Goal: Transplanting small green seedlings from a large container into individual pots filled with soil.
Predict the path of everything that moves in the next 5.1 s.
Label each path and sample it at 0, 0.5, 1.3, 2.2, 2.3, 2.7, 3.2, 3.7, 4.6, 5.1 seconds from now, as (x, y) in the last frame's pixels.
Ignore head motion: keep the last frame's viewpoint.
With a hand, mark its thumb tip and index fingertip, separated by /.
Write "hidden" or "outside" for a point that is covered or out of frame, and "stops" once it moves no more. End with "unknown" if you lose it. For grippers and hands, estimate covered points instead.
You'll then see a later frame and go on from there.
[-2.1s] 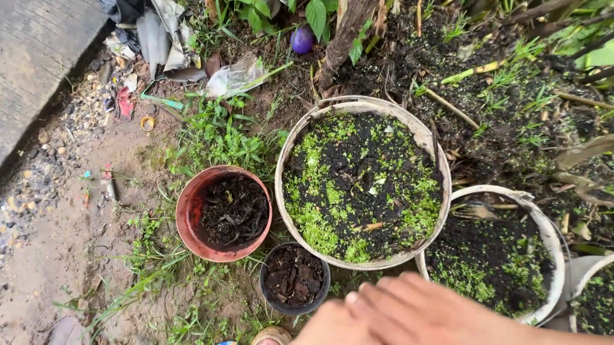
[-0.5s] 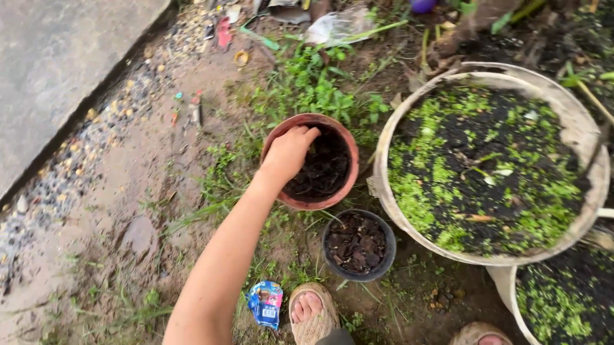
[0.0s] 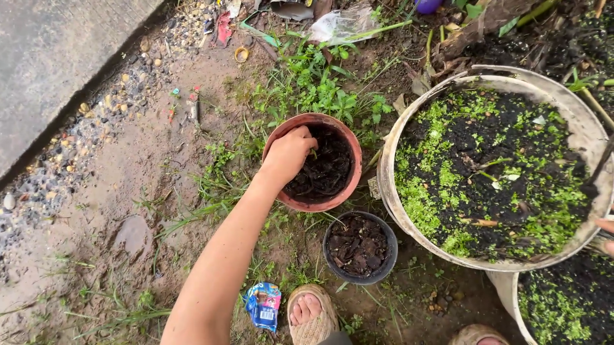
small green seedling with roots: (313, 153) (315, 150) (344, 154) (451, 187) (457, 186) (472, 177) (457, 174) (460, 175) stops
left hand: (304, 151)/(312, 148) (304, 149)/(316, 147) (336, 151)/(340, 144) (434, 187)/(453, 179) (442, 186)/(460, 178) (452, 180)/(475, 169) (438, 177)/(457, 167) (442, 178)/(463, 168) (442, 177)/(468, 169) (449, 177)/(465, 167)

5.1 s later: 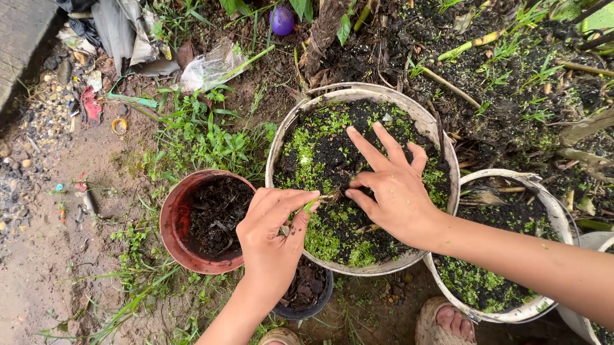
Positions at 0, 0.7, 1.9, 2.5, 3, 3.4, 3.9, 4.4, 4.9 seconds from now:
small green seedling with roots: (320, 199) (312, 204) (345, 200) (354, 197) (360, 199) stops
left hand: (312, 205)/(317, 194) (304, 208)/(308, 198) (331, 204)/(344, 196) (339, 196)/(355, 186) (343, 193)/(356, 191) (346, 193)/(355, 189) (344, 196)/(355, 192) (338, 199)/(355, 196) (342, 198)/(332, 185)
right hand: (349, 193)/(357, 198) (378, 242)/(390, 253) (365, 242)/(364, 198) (364, 230)/(363, 202) (374, 211)/(375, 208) (368, 222)/(369, 195) (375, 216)/(367, 199) (375, 188)/(379, 183) (389, 185)/(377, 185)

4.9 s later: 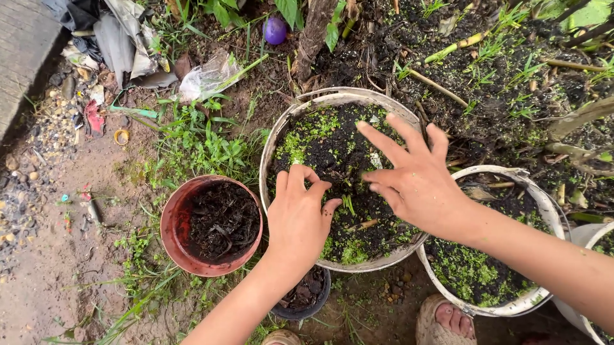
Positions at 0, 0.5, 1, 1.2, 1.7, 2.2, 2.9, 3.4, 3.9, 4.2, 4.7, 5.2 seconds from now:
left hand: (334, 199)/(325, 187) (338, 196)/(330, 191) (290, 189)/(259, 157) (209, 208)/(141, 184) (131, 272)/(61, 280) (127, 284)/(67, 292) (145, 277)/(93, 277) (155, 280)/(104, 278) (164, 278)/(118, 275) (167, 279)/(119, 276) (195, 271)/(168, 267) (213, 275)/(195, 248)
right hand: (379, 185)/(368, 185) (360, 210)/(367, 187) (390, 179)/(386, 167) (398, 185)/(413, 187) (449, 167)/(442, 149) (388, 149)/(384, 110) (411, 218)/(405, 174) (458, 176)/(470, 163) (359, 204)/(362, 199) (375, 206)/(385, 188) (427, 193)/(445, 194) (417, 193)/(432, 199)

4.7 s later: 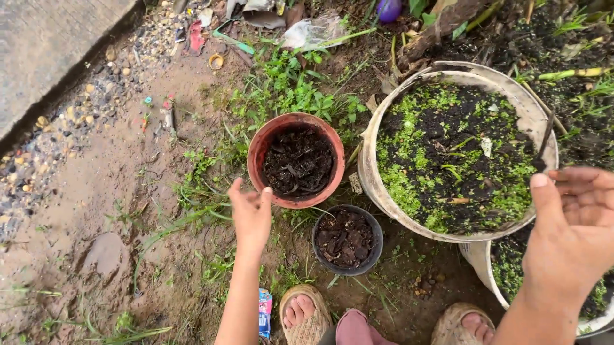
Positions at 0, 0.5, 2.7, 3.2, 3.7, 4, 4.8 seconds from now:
red plastic pot with soil: (296, 160) (299, 161) (299, 161) (299, 161) (297, 166) (288, 178) (269, 160)
left hand: (269, 190)/(240, 180) (282, 199)/(268, 172) (311, 233)/(304, 223) (293, 217)/(288, 208) (284, 209)/(277, 185) (275, 222)/(271, 200) (298, 206)/(284, 206)
right hand: (541, 171)/(566, 173) (532, 168)/(552, 174) unknown

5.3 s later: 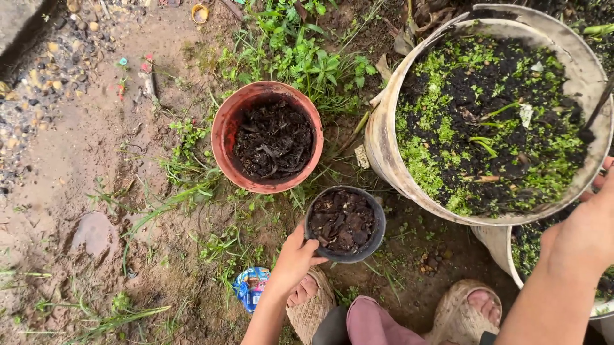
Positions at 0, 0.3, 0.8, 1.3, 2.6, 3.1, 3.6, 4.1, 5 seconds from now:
small black pot with soil: (345, 224) (332, 223) (332, 211) (329, 200) (388, 45) (390, 39) (396, 38) (397, 44) (394, 38)
left hand: (315, 239)/(323, 223) (301, 243)/(305, 218) (294, 233)/(284, 197) (290, 235)/(268, 185) (362, 47)/(370, 31) (372, 77)/(356, 15) (375, 81)/(377, 5) (384, 90)/(376, 11) (240, 167)/(205, 166)
right hand: (612, 170)/(599, 164) (610, 168)/(591, 156) outside/(595, 180) (608, 170)/(594, 174) outside (561, 222)/(601, 185) unknown

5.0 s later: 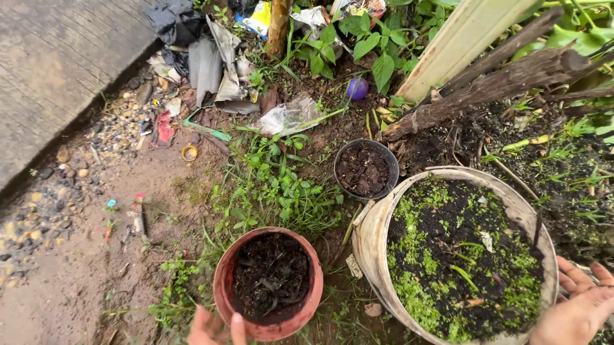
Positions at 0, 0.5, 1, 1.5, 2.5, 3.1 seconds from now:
left hand: (238, 308)/(199, 309) (333, 221)/(335, 191) (370, 210)/(341, 164) (369, 210)/(348, 165) (347, 173)/(347, 173) (343, 169)/(341, 175)
right hand: (610, 288)/(594, 266) (606, 278)/(584, 262) (605, 283)/(586, 267) (602, 281)/(584, 268) stops

